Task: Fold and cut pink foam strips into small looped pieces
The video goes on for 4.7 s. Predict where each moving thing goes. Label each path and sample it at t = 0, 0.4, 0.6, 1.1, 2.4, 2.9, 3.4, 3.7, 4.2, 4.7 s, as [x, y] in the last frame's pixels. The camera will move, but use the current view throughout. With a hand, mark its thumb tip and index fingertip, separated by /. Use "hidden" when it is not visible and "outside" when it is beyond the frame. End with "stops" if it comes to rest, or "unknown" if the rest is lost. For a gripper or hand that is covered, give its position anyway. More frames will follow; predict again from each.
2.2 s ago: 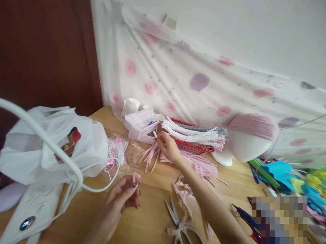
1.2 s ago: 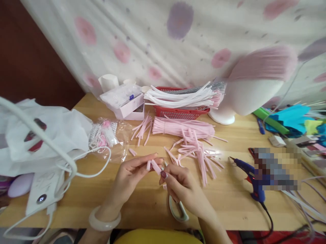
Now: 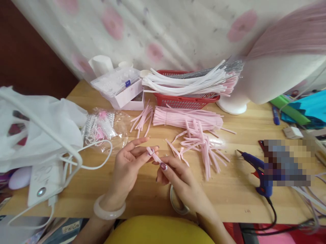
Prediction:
short pink strip piece: [150, 151] [150, 150] [150, 151] [147, 161] [150, 154] [153, 155] [161, 172] [162, 176] [167, 169] [164, 170]
short pink strip piece: [157, 159] [155, 156] [155, 156] [156, 163] [153, 154] [156, 158] [163, 171] [165, 175] [168, 170] [166, 172]
left hand: [153, 149]/[147, 140] [151, 149]/[146, 140] [150, 151]/[144, 140] [150, 156]/[142, 140] [159, 158]/[160, 158] [158, 158]/[160, 161] [158, 165]/[168, 163] [157, 168]/[171, 166] [153, 168]/[172, 161] [151, 171]/[168, 160]
right hand: [163, 165]/[153, 168] [158, 160]/[149, 165] [158, 159]/[151, 165] [160, 169]/[148, 169] [161, 163]/[156, 171] [161, 161]/[159, 171] [164, 162]/[158, 171] [166, 165]/[156, 165] [165, 160]/[158, 159] [168, 166]/[162, 159]

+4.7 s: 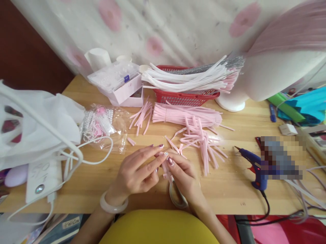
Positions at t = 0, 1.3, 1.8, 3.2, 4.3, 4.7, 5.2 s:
short pink strip piece: [165, 165] [169, 145] [160, 153] [158, 152] stops
short pink strip piece: [167, 167] [169, 147] [146, 128] stops
medium pink strip: [171, 142] hidden [166, 164] [162, 151] stops
left hand: [151, 167]/[169, 155] [164, 143]/[167, 138] [158, 149]/[156, 150] [156, 153]/[154, 143] [154, 147]/[154, 144] stops
right hand: [168, 162]/[163, 155] [172, 151]/[171, 141] [168, 151]/[158, 162] [167, 152]/[165, 155] [160, 160]/[162, 147] [163, 160]/[160, 149] [164, 161]/[158, 152]

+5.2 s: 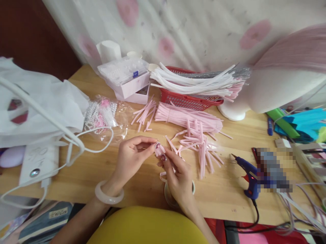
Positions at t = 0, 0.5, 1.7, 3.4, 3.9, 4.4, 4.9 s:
white-handled scissors: [168, 189] [168, 189] [168, 189] hidden hidden [174, 178] [170, 180]
short pink strip piece: [158, 151] [158, 152] [156, 154] [154, 150] [164, 159] [164, 161] [161, 162]
medium pink strip: [162, 149] [163, 149] [161, 157] [165, 144] [174, 154] [175, 155] [171, 158]
left hand: [157, 145]/[156, 143] [155, 147]/[157, 144] [153, 155]/[160, 148] [152, 152]/[151, 149] [161, 161]/[161, 157] [162, 163]/[164, 160] [159, 165]/[161, 163]
right hand: [164, 159]/[159, 150] [165, 154]/[157, 159] [161, 154]/[162, 144] unknown

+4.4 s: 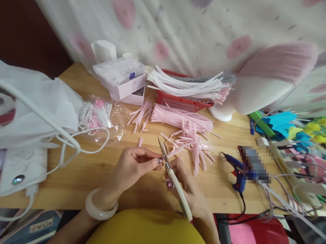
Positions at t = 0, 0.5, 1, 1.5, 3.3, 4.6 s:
white-handled scissors: [172, 176] [169, 179] [173, 173] [168, 170] [180, 155] [180, 155]
short pink strip piece: [162, 160] [158, 161] [144, 149] [141, 141] [128, 146] [128, 146]
left hand: [160, 162]/[162, 159] [157, 164]/[159, 162] [143, 152]/[142, 150] [140, 143]/[140, 143] unknown
right hand: [166, 179]/[169, 177] [163, 182]/[169, 182] [166, 178]/[174, 179] [166, 175]/[170, 171] [156, 138]/[151, 136] [191, 157]/[188, 160]

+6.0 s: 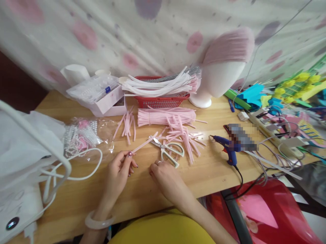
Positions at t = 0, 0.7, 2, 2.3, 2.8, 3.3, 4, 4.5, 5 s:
medium pink strip: [151, 169] [153, 170] [146, 156] [146, 155] [145, 155] [145, 156] [144, 157] [142, 164] [146, 149]
long bent pink strip: [145, 144] [149, 148] [161, 142] [161, 142] [157, 138] [155, 136] [154, 139] [149, 137] [123, 133]
left hand: [133, 153]/[134, 156] [135, 159]/[137, 160] [137, 152]/[141, 153] [140, 154]/[144, 152] [138, 151]/[141, 155] [142, 149]/[143, 155] [138, 153]/[142, 154] [133, 150]/[136, 153] [111, 152]/[116, 154]
right hand: [154, 172]/[153, 176] [161, 173]/[162, 175] [145, 165]/[144, 161] [142, 157]/[143, 165] [139, 161]/[144, 168] [140, 163]/[142, 173] [140, 163]/[142, 174] [143, 164]/[143, 170] [147, 150]/[141, 150]

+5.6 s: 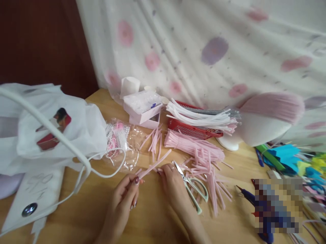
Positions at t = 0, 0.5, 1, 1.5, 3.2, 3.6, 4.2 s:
medium pink strip: [158, 170] [129, 181] [138, 173] stops
long bent pink strip: [155, 164] [131, 156] [140, 160] [143, 164] [214, 212] [198, 231] [200, 210]
left hand: [137, 178]/[139, 183] [113, 179]/[114, 194] [120, 184]/[122, 192] [126, 182]/[129, 187] [189, 206]/[183, 210] [192, 215]/[194, 223] [184, 186]/[183, 189]
right hand: [164, 170]/[160, 175] [140, 186]/[135, 187] [164, 158]/[164, 156] [173, 149]/[168, 147] unknown

